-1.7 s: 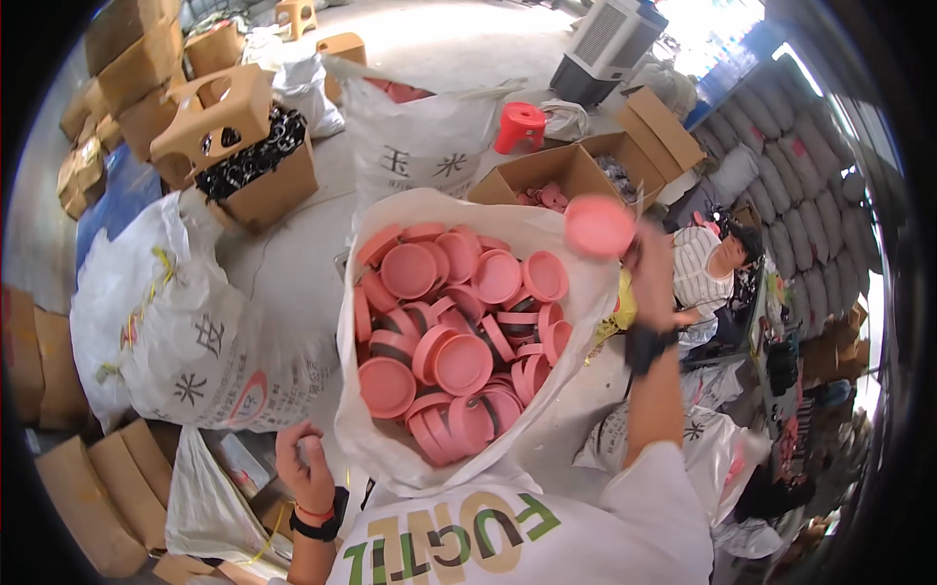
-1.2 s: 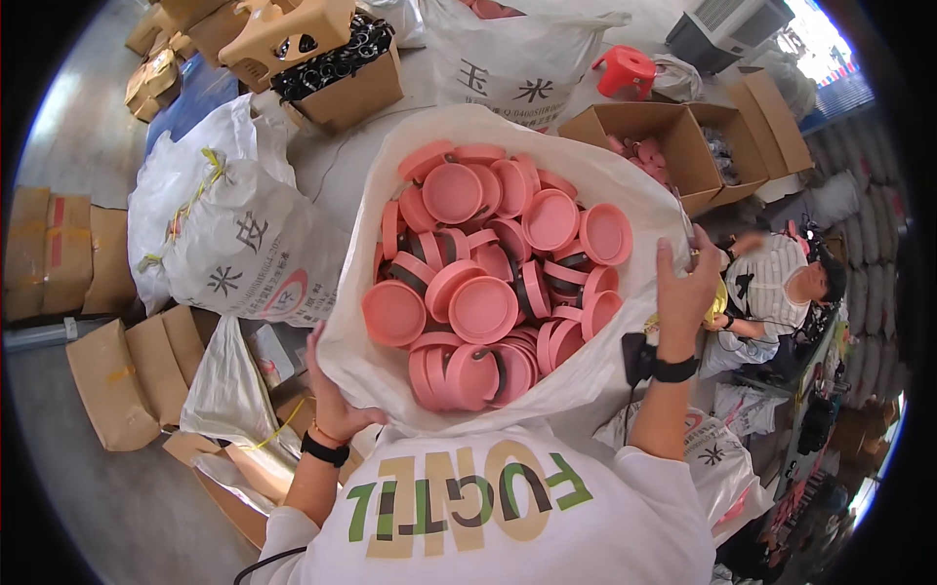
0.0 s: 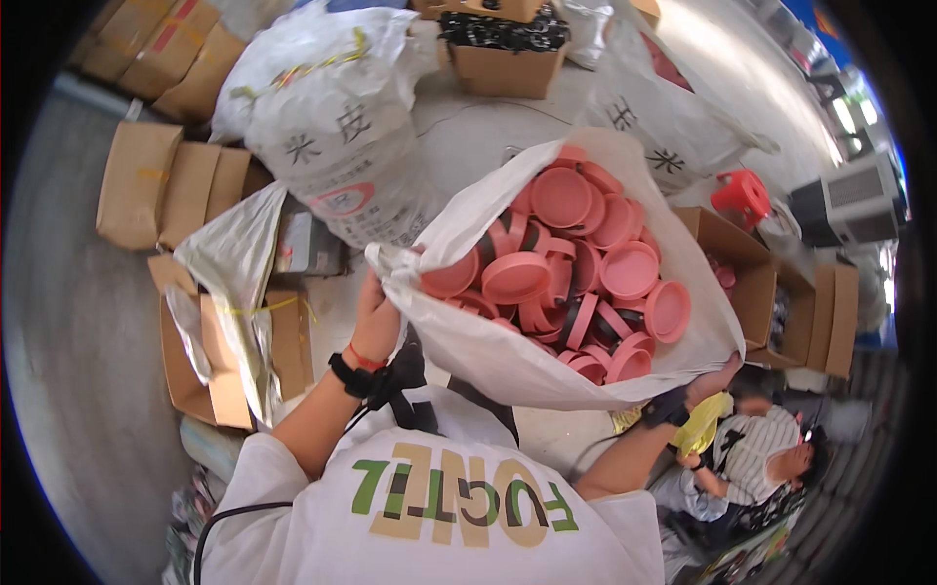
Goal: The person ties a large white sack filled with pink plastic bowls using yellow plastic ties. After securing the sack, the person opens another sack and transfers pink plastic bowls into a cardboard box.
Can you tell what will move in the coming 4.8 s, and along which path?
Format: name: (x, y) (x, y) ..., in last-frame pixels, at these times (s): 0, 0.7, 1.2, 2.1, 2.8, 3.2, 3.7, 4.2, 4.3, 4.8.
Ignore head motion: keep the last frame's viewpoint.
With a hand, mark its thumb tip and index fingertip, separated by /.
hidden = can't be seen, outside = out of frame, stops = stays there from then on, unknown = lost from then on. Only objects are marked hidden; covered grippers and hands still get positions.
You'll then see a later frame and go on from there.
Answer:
white sack of pink bowls: (564, 278) (399, 417) (315, 418) (284, 324) (278, 310) (251, 310) (232, 308) (305, 305) (294, 303) (303, 312)
long yellow plastic tie: (263, 309) (263, 309) (263, 309) (263, 309) (263, 309) (263, 309) (263, 309) (263, 309) (255, 320) (213, 357)
left hand: (410, 282)/(411, 254) (293, 400)/(294, 381) (227, 422)/(226, 402) (220, 328)/(225, 323) (221, 310)/(225, 304) (190, 336)/(191, 321) (189, 335)/(193, 327) (236, 321)/(244, 319) (237, 314)/(244, 313) (184, 350)/(186, 359)
right hand: (732, 346)/(722, 334) (541, 513)/(538, 517) (456, 505)/(452, 509) (365, 343)/(356, 356) (361, 328)/(382, 334) (249, 364)/(254, 331) (275, 353)/(283, 325) (294, 363)/(301, 348) (283, 360)/(287, 346) (295, 357)/(304, 337)

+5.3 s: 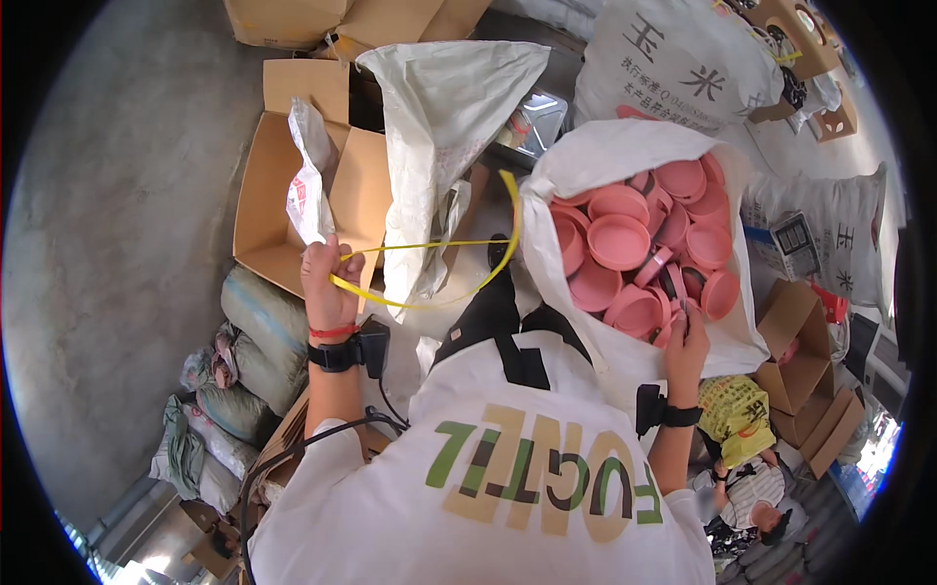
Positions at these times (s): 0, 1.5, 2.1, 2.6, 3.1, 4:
long yellow plastic tie: (410, 300) (665, 334) (717, 505) (755, 457) (766, 463) (838, 396)
metal sack needle: (679, 297) hidden (643, 431) (706, 445) hidden hidden
left hand: (333, 237)/(324, 269) (443, 323)/(465, 275) unknown
right hand: (682, 313)/(683, 302) (735, 421)/(730, 404) (642, 437)/(644, 425) (684, 459)/(684, 446) (707, 462)/(704, 455) (840, 399)/(839, 395)

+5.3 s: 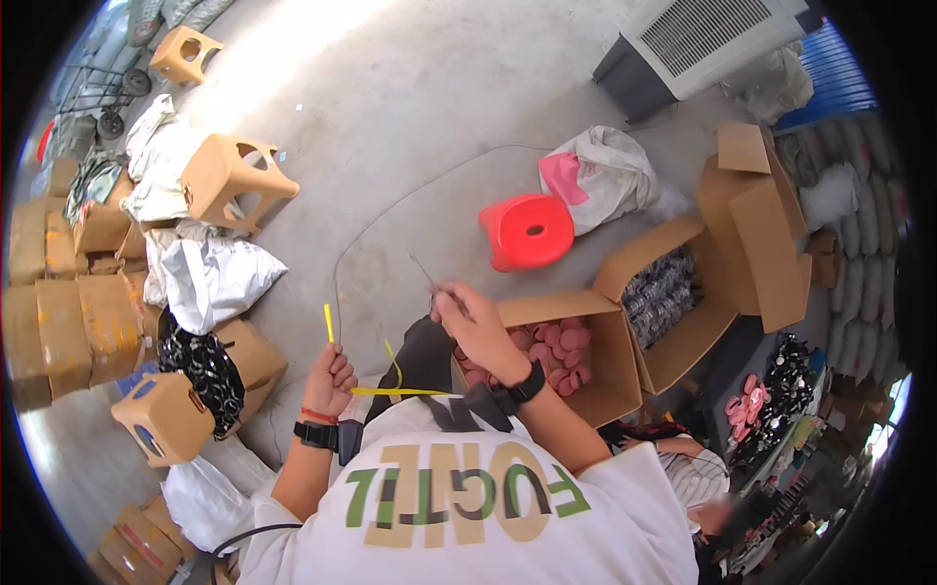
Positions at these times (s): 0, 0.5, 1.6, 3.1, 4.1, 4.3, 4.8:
long yellow plastic tie: (366, 389) (367, 163) outside outside outside outside hidden
metal sack needle: (425, 272) (519, 177) hidden hidden hidden outside hidden
left hand: (332, 344)/(341, 353) (343, 159)/(346, 171) outside outside outside outside unknown
right hand: (445, 301)/(437, 293) (510, 188)/(502, 193) outside unknown

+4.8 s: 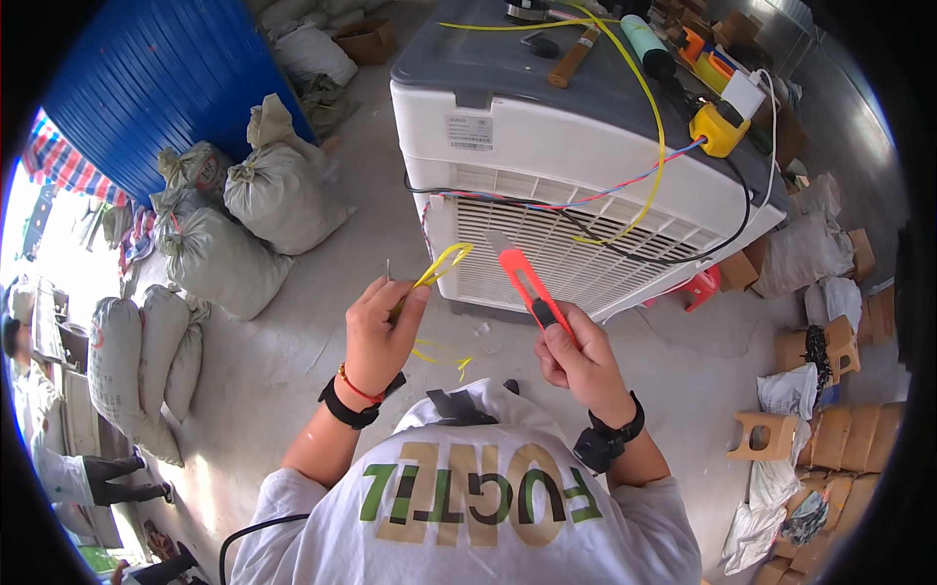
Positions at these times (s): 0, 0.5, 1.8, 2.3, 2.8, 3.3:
long yellow plastic tie: (438, 268) (435, 278) (326, 331) (357, 365) (638, 371) (710, 285)
metal sack needle: (388, 271) (388, 284) hidden hidden (626, 352) hidden
red utility knife: (533, 290) (510, 301) (529, 195) (531, 44) (531, 44) hidden
short yellow plastic tie: (653, 110) (653, 110) (653, 110) (633, 11) (739, 234) (708, 413)
left hand: (422, 293)/(421, 291) (416, 307)/(411, 303) (332, 337)/(325, 357) (369, 368)/(353, 390) (628, 378)/(617, 380) (726, 268)/(718, 279)
right hand: (549, 333)/(535, 314) (543, 330)/(550, 290) (548, 228)/(555, 197) (619, 29)/(625, 44) (750, 363)/(742, 359) (721, 414)/(713, 416)

